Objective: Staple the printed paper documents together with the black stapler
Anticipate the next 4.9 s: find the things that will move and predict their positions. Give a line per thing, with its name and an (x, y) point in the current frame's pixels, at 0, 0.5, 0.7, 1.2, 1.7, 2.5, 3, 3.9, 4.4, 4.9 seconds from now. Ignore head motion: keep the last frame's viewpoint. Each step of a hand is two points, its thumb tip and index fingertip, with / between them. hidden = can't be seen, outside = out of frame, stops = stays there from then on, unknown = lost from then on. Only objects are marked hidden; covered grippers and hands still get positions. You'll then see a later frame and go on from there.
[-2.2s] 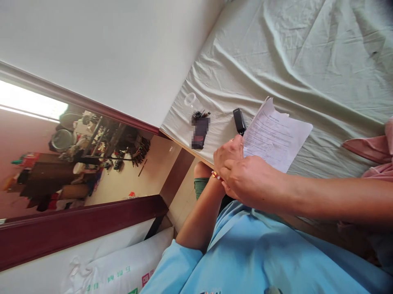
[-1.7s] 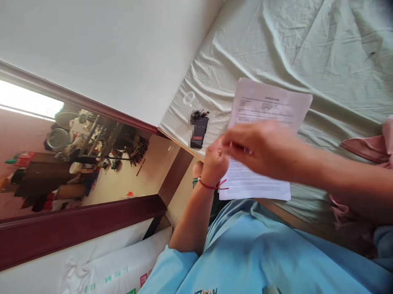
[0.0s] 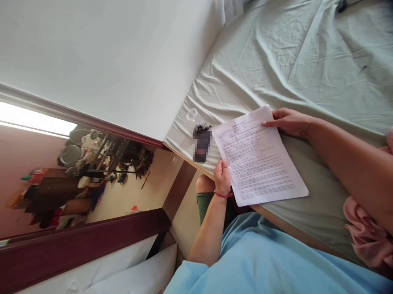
stack of printed paper documents: (258, 158) (257, 158) (256, 148) (257, 137) (258, 137) (241, 150) (262, 149) (264, 149) (263, 154) (263, 154)
right hand: (260, 126)/(257, 125) (259, 135)/(258, 133) (260, 126)/(260, 126) (266, 108)/(269, 104) (275, 99)/(282, 96) (257, 199)/(273, 203) (251, 129)/(252, 131) (282, 93)/(281, 83) (286, 100)/(289, 99) (281, 97)/(285, 99)

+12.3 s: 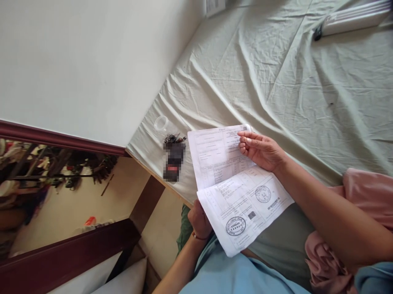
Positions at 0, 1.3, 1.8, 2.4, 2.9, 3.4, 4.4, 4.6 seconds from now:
stack of printed paper documents: (233, 184) (226, 190) (233, 194) (230, 193) (236, 192) (240, 194) (235, 184) (239, 183)
left hand: (209, 205)/(205, 208) (201, 207)/(203, 212) (206, 211)/(208, 213) (207, 213)/(207, 219) (207, 217)/(210, 224) (211, 219)/(213, 228) (206, 183)/(206, 179) (200, 183)/(204, 183)
right hand: (243, 141)/(240, 135) (255, 129)/(255, 126) (249, 131)/(245, 136) (265, 158)/(242, 130) (247, 141)/(246, 128) (247, 145)/(247, 145) (244, 148)/(247, 146) (248, 143)/(251, 143)

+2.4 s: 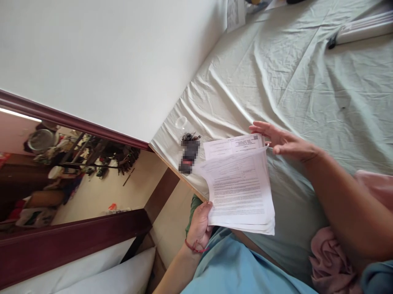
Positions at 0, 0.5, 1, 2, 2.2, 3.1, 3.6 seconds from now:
stack of printed paper documents: (237, 186) (243, 185) (247, 187) (242, 179) (247, 178) (253, 171) (251, 173)
left hand: (215, 200)/(215, 208) (215, 205)/(217, 213) (219, 206)/(219, 217) (216, 175)/(216, 173) (211, 174)/(214, 176) stops
right hand: (270, 151)/(251, 128) (256, 140)/(256, 129) (255, 143)/(256, 144) (253, 146)/(256, 144) (256, 142)/(260, 142) (266, 133)/(266, 134) (260, 135)/(258, 134)

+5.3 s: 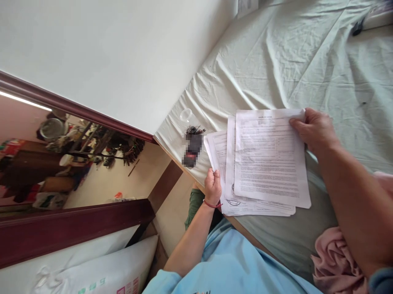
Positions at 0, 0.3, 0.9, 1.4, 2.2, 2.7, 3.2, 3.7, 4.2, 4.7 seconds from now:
stack of printed paper documents: (263, 162) (265, 163) (267, 167) (264, 166) (258, 170) (256, 169) (261, 164) (253, 172) (249, 176) (259, 185)
left hand: (218, 169)/(218, 174) (219, 169)/(219, 173) (219, 171)/(221, 176) (217, 171)/(220, 178) (219, 172)/(221, 179) (218, 171)/(220, 180) (217, 171)/(220, 179) (218, 171)/(220, 179) (217, 171)/(221, 179) (227, 176)/(228, 181)
right hand: (291, 122)/(297, 124) (288, 124)/(293, 126) (284, 125)/(291, 128) (279, 124)/(287, 128) (270, 127)/(278, 132) (269, 128)/(277, 132) (275, 123)/(283, 128) (263, 131)/(274, 136) (261, 134)/(266, 137) (248, 138)/(239, 136)

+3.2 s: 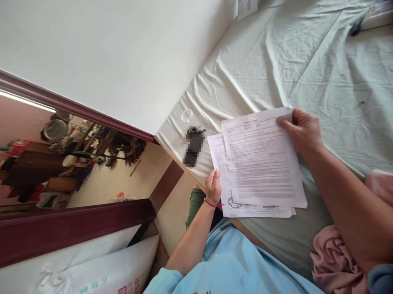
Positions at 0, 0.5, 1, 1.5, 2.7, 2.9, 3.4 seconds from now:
stack of printed paper documents: (260, 163) (253, 171) (249, 175) (259, 184) (260, 185) (260, 186) (265, 189)
left hand: (217, 170)/(220, 178) (218, 170)/(221, 179) (218, 170)/(221, 178) (227, 175)/(228, 180) (228, 177)/(229, 180) stops
right hand: (274, 123)/(282, 127) (262, 130)/(273, 136) (261, 134)/(266, 136) (248, 137)/(238, 135) (247, 139)/(242, 142) (246, 139)/(241, 142) (246, 140)/(242, 146)

